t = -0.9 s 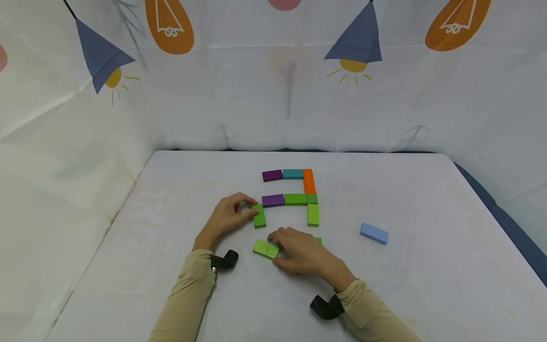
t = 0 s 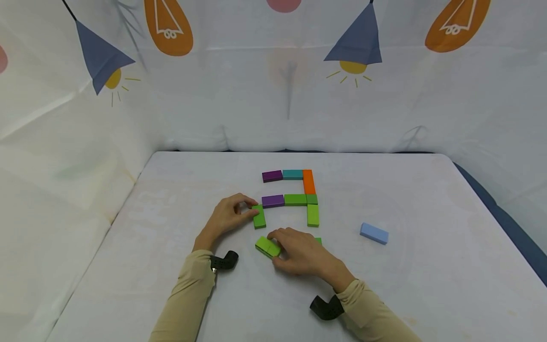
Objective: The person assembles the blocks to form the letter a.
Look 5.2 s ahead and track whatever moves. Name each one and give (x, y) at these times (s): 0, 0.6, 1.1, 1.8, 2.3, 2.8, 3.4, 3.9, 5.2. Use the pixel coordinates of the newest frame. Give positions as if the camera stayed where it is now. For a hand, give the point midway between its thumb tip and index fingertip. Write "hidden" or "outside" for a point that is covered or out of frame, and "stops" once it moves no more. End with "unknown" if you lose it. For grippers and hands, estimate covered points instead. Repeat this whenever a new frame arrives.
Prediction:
lime green rectangular block: (268, 247) (273, 243) (275, 239) (273, 233) stops
right hand: (271, 253) (274, 248) (278, 243) (277, 239) (277, 237) (277, 237) (277, 237) (277, 238) (281, 235)

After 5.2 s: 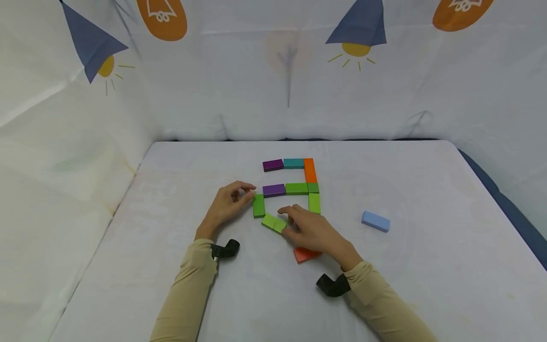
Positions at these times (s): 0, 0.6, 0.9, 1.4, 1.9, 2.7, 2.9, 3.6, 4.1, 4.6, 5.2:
red rectangular block: (307, 255) (307, 255) (307, 255) (307, 255) (307, 255) (307, 253) (307, 254) (307, 251) (305, 240) (303, 235) (300, 233)
left hand: (253, 193) (273, 201) (282, 218) (277, 230) stops
right hand: (282, 226) (300, 228) (312, 232) (322, 232) (329, 230) (305, 256) (303, 259) (301, 255) (301, 244) (300, 239) (296, 238)

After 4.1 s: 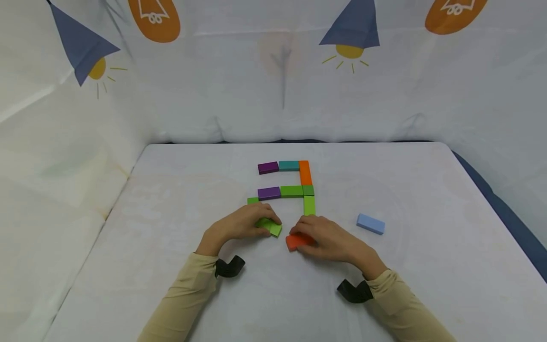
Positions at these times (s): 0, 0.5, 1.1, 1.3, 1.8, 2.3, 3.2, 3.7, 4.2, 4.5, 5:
red rectangular block: (299, 242) (297, 237) (294, 235) stops
right hand: (296, 247) (295, 242) (291, 240) (291, 240) (290, 241) (289, 240) (290, 240) (293, 238) stops

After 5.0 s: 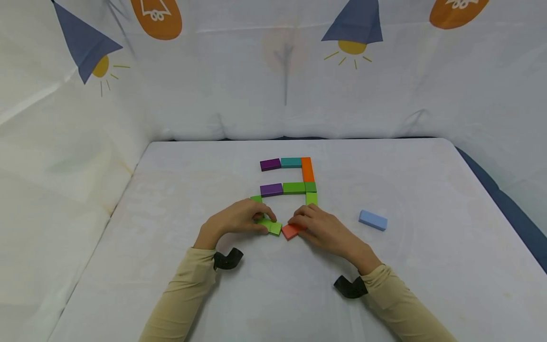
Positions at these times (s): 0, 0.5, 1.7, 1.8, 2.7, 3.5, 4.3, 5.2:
small green square block: hidden hidden (325, 229) (326, 230) (319, 222) (317, 219) (315, 219) hidden
left hand: (271, 231) (271, 230) (298, 224) (299, 225) (299, 231) stops
right hand: (294, 233) (296, 230) (324, 231) (326, 233) (322, 227) stops

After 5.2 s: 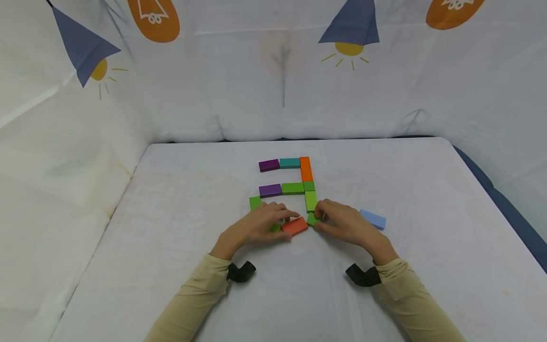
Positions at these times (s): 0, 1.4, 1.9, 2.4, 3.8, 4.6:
light blue rectangular block: (373, 219) (368, 219) (370, 220) (360, 222) (330, 228) (329, 226)
left hand: (295, 231) (262, 193) (283, 164) (300, 160) (305, 166) (304, 166)

